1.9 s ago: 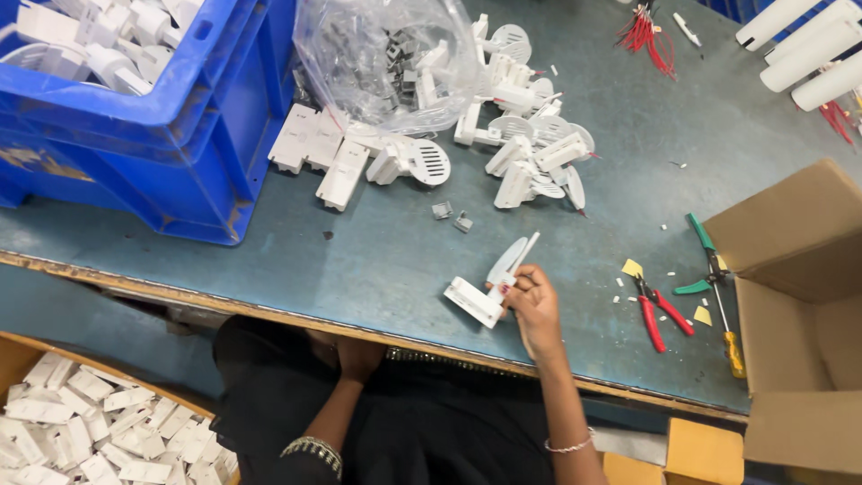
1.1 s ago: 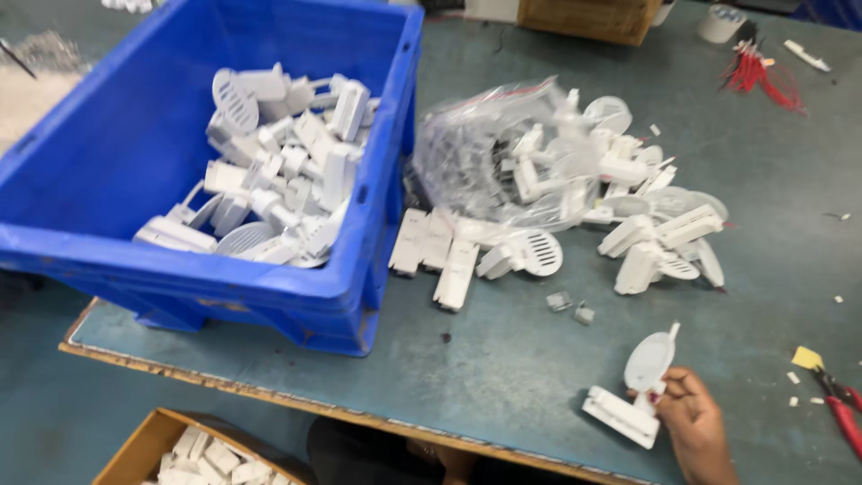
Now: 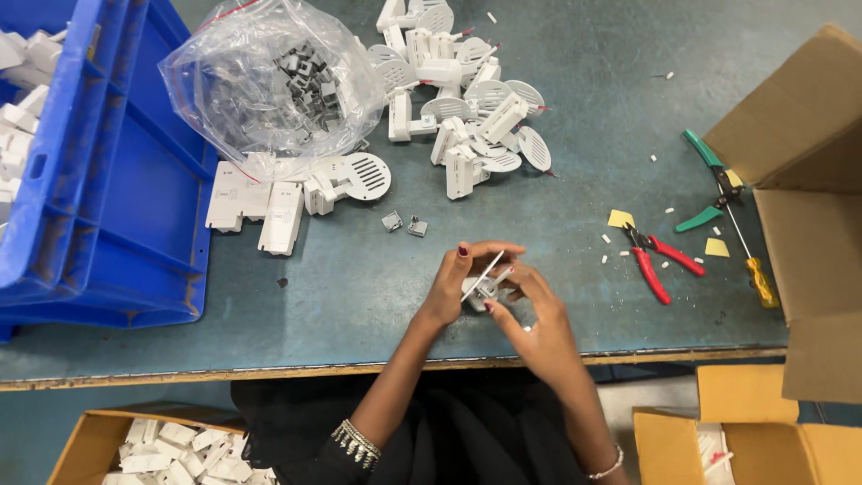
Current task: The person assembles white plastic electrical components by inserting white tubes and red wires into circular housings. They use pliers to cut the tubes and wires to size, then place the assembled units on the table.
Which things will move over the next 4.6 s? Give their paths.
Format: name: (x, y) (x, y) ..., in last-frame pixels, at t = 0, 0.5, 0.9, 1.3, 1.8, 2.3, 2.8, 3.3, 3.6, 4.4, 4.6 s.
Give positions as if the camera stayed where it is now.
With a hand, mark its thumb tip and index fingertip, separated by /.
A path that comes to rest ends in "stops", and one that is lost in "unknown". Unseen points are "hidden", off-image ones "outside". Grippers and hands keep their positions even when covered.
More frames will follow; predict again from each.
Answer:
thin white tube: (502, 275) (510, 279) (510, 271) (502, 273) (500, 284) (523, 269) (518, 283) (516, 287) (517, 282) stops
left hand: (463, 246)/(519, 252) (477, 249)/(524, 252) (505, 225)/(528, 258) (497, 224)/(522, 254) (502, 231)/(522, 253) (500, 249)/(537, 255) (497, 261)/(528, 262) (498, 256)/(522, 275) stops
right hand: (490, 305)/(501, 272) (501, 290)/(499, 277) (495, 280)/(500, 272) (490, 281)/(499, 269) (508, 287)/(501, 277) (508, 282)/(513, 272) (495, 285)/(502, 279) (506, 299)/(499, 287) (498, 292)/(499, 283) (490, 297)/(501, 294) (490, 292)/(501, 288)

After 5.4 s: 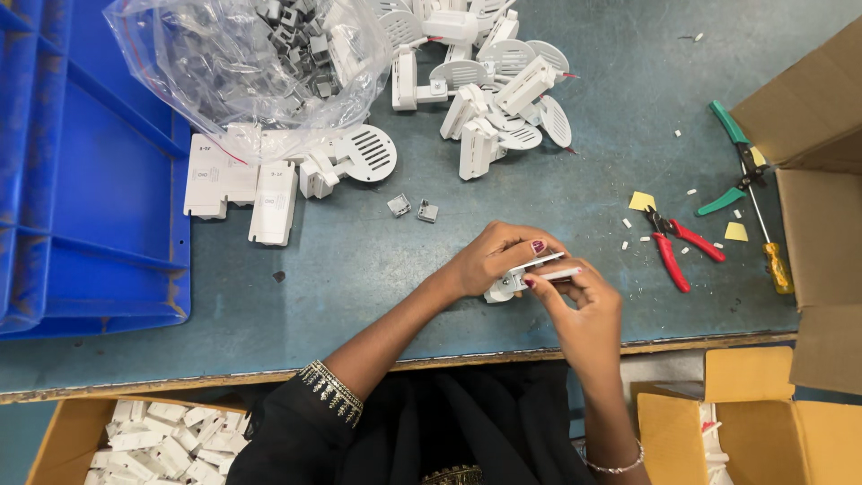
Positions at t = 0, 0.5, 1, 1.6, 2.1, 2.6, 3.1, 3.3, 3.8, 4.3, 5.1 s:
white plastic housing with round slotted plate: (506, 282) (505, 281) (503, 288) (527, 267) (536, 275) (520, 289) (518, 289) (517, 283) (517, 285) (497, 275) (495, 264)
thin white tube: (556, 275) (525, 286) (542, 283) (569, 275) (579, 276) (557, 279) (565, 272) (559, 265) (551, 265) (585, 281) (578, 276)
left hand: (539, 250)/(562, 257) (538, 247)/(561, 256) (535, 251)/(559, 252) (381, 388)/(331, 377) (334, 384)/(320, 363) (534, 220)/(575, 252) (522, 227)/(563, 253) (520, 226)/(561, 250) (530, 223)/(560, 243) (579, 308)/(610, 266) (579, 284)/(580, 268)
right hand: (532, 278)/(536, 270) (521, 284)/(524, 280) (527, 292)/(530, 280) (537, 275)/(541, 267) (555, 280)/(555, 267) (538, 284)/(537, 280) (541, 281)/(548, 274) (540, 280)/(547, 278) (543, 281)/(539, 274) (555, 286)/(553, 272) (592, 272)/(584, 266)

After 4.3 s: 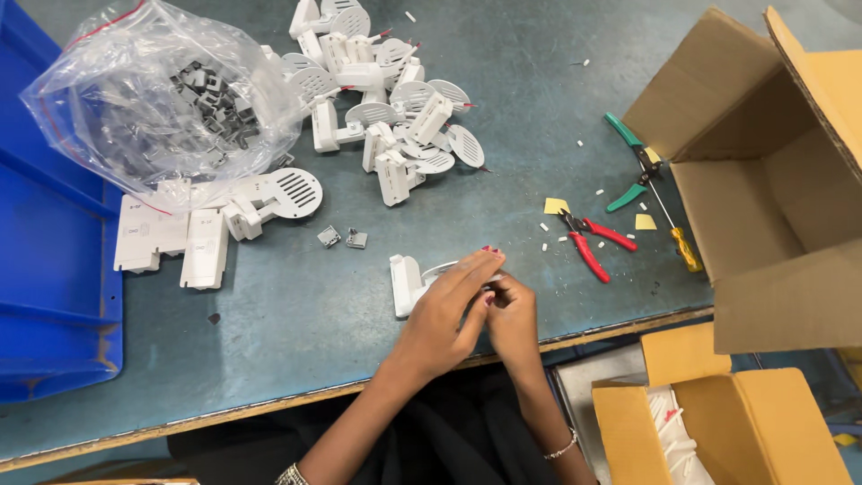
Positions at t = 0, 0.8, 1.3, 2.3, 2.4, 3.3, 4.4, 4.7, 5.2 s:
white plastic housing with round slotted plate: (416, 284) (415, 275) (421, 262) (444, 251) (447, 246) (453, 249) (442, 250) (439, 247) (453, 251)
thin white tube: (494, 279) (495, 277) (516, 272) (534, 266) (539, 269) (537, 284) (530, 290) (524, 296) (537, 294)
red-handled cutting pliers: (583, 238) (583, 238) (583, 238) (638, 252) (629, 273) (556, 352) (545, 347) (544, 342) (546, 329)
left hand: (482, 300)/(498, 258) (492, 282)/(492, 268) (502, 276)/(504, 275) (518, 265)/(521, 267) (523, 268)/(525, 269) (546, 299)/(535, 290) (519, 287)/(521, 290) (520, 300)/(515, 295) (533, 303)/(531, 285)
right hand: (478, 290)/(475, 278) (510, 273)/(503, 269) (566, 256)/(582, 227) (620, 259)/(619, 239) (617, 291)/(610, 268) (552, 364)/(532, 352) (546, 363)/(527, 351) (540, 348)/(520, 339) (528, 310)/(506, 334)

